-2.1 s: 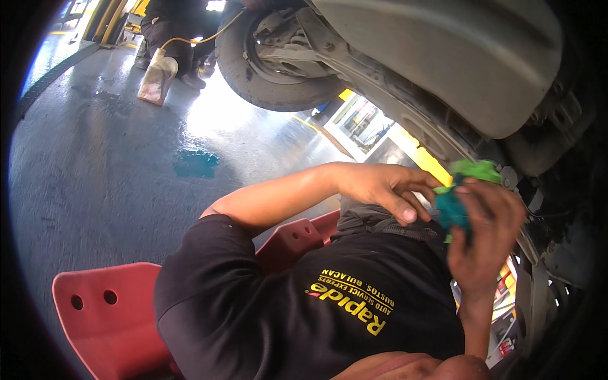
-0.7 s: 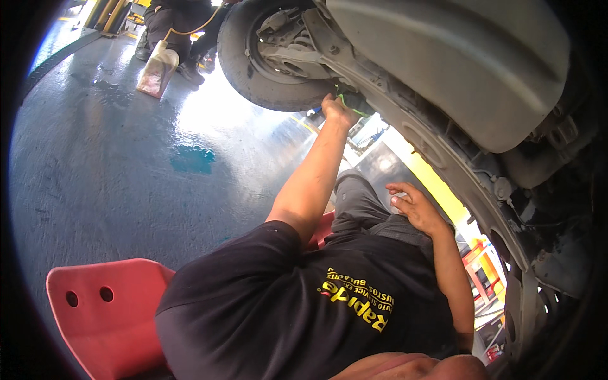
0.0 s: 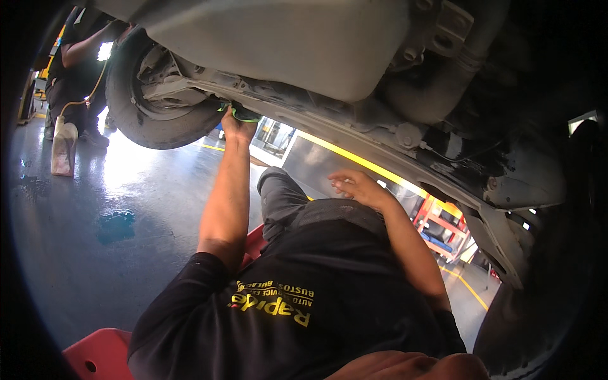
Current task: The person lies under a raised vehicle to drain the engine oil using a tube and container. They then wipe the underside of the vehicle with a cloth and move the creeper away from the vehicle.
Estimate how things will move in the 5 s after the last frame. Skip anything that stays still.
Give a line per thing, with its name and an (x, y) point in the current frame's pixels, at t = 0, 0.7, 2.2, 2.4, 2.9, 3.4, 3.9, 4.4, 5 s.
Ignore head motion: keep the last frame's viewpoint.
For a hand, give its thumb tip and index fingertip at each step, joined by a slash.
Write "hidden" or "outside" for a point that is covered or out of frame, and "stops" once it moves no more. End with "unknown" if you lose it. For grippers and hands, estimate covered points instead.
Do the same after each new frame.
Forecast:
green cloth: (243, 112) (239, 104) (209, 120) (229, 135) (284, 150) (311, 146) (318, 125) (353, 137) (389, 137)
left hand: (232, 104)/(239, 91) (225, 95)/(230, 82) (217, 109)/(221, 101) (239, 138)/(242, 124) (287, 158)/(290, 132) (311, 152)/(313, 132) (345, 116)/(350, 134) (342, 125)/(341, 138) (391, 200)/(397, 200)
right hand: (335, 185)/(330, 179) (318, 172)/(312, 168) (267, 150)/(255, 146) (275, 150)/(265, 145) (290, 157)/(297, 141) (301, 153)/(323, 138) (323, 134)/(336, 123) (365, 125)/(388, 122) (406, 142)/(408, 134)

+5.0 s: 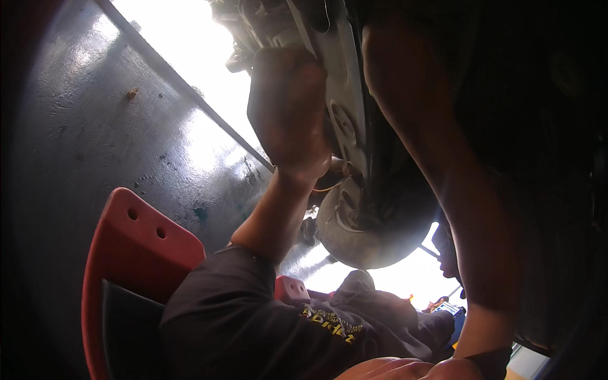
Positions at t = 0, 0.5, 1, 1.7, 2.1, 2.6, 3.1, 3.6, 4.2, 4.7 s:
green cloth: (414, 84) (386, 21) (389, 47) (379, 160) (388, 190) (371, 208) (365, 185) (359, 114) (409, 83) (403, 56)
left hand: (316, 79)/(317, 67) (318, 46)/(325, 31) (276, 26)/(292, 29) (270, 31)/outside (287, 96)/(295, 65) (273, 179)/(283, 157) (262, 51)/(291, 31) (301, 64)/(318, 60) (397, 102)/(387, 58) (395, 45)/(398, 11)
right hand: (380, 49)/(379, 45) outside (413, 9)/outside (388, 144)/(391, 121) (393, 187)/(394, 171) (373, 201)/(375, 204) (375, 172)/(375, 178) (382, 95)/(375, 96) (436, 74)/(443, 48) (388, 30)/outside

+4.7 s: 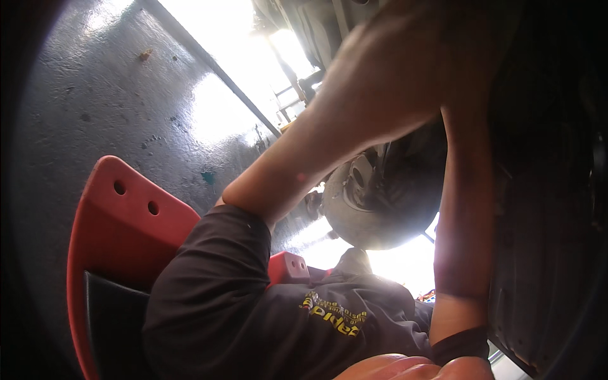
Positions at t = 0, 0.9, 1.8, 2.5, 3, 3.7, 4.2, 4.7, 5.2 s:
green cloth: (438, 38) outside (429, 2) hidden hidden (420, 52) (415, 3) (415, 23) (413, 40)
left hand: (438, 24)/outside (423, 21)/outside (415, 2)/outside (378, 22)/(372, 8) (315, 148)/(317, 130) outside outside outside outside
right hand: (426, 11)/outside outside (434, 7)/outside unknown

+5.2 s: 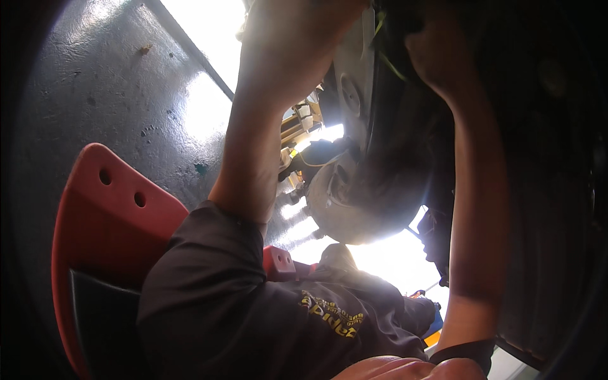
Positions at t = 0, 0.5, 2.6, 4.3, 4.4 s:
green cloth: (394, 43) (419, 130) (354, 169) (326, 185) (326, 185)
left hand: outside (384, 83)/(379, 76) (388, 46)/(370, 64) (331, 192)/(329, 194) (331, 191)/(328, 193)
right hand: (411, 35)/(410, 18) (441, 118)/(455, 99) (365, 169)/(372, 172) (355, 217)/(355, 205) (355, 217)/(355, 207)

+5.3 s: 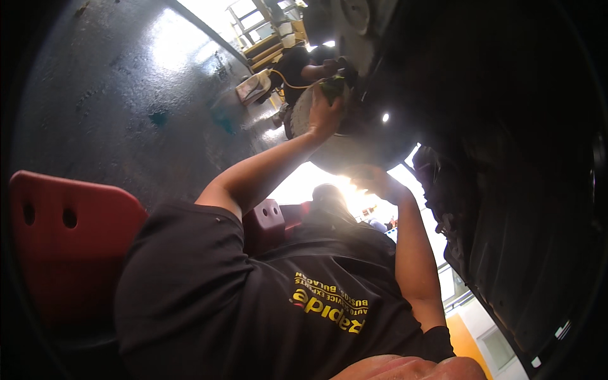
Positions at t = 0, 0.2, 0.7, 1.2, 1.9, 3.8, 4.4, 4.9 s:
green cloth: (332, 89) (363, 87) (369, 56) (368, 50) hidden (351, 160) (335, 146) (330, 151)
left hand: (341, 95)/(325, 83) (378, 95)/(359, 74) (381, 66)/(363, 54) (379, 48)/(360, 26) (404, 59)/(391, 35) (354, 145)/(361, 156) (334, 135)/(339, 143) (330, 143)/(330, 148)
right hand: (354, 183)/(349, 171) (357, 190)/(352, 180) (338, 187)/(330, 177) (345, 194)/(340, 186) (325, 203)/(311, 189) (354, 181)/(350, 175) (350, 156)/(343, 153) (333, 154)/(328, 152)

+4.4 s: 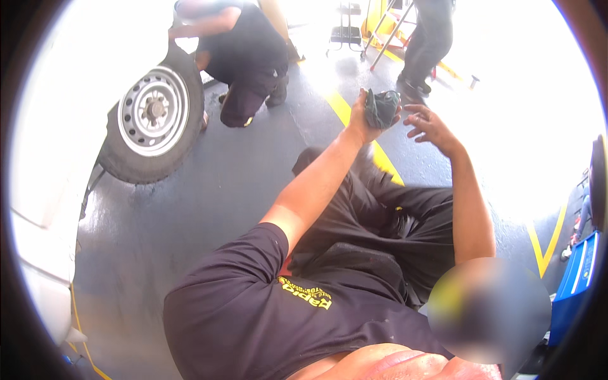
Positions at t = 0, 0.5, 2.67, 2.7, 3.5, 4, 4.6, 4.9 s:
green cloth: (382, 108) (406, 113) (406, 140) (408, 151) (410, 150) (436, 141) (442, 137) (441, 138)
left hand: (358, 90)/(390, 94) (395, 97)/(408, 105) outside outside (328, 10)/outside (371, 136)/(367, 136) (350, 134)/(346, 134) (321, 139)/(320, 140)
right hand: (408, 118)/(405, 111) (402, 120)/(408, 115) (422, 183)/(426, 181) (419, 178)/(424, 176) (411, 156)/(415, 153) (439, 144)/(442, 147) (445, 139)/(446, 141) (444, 141)/(447, 144)

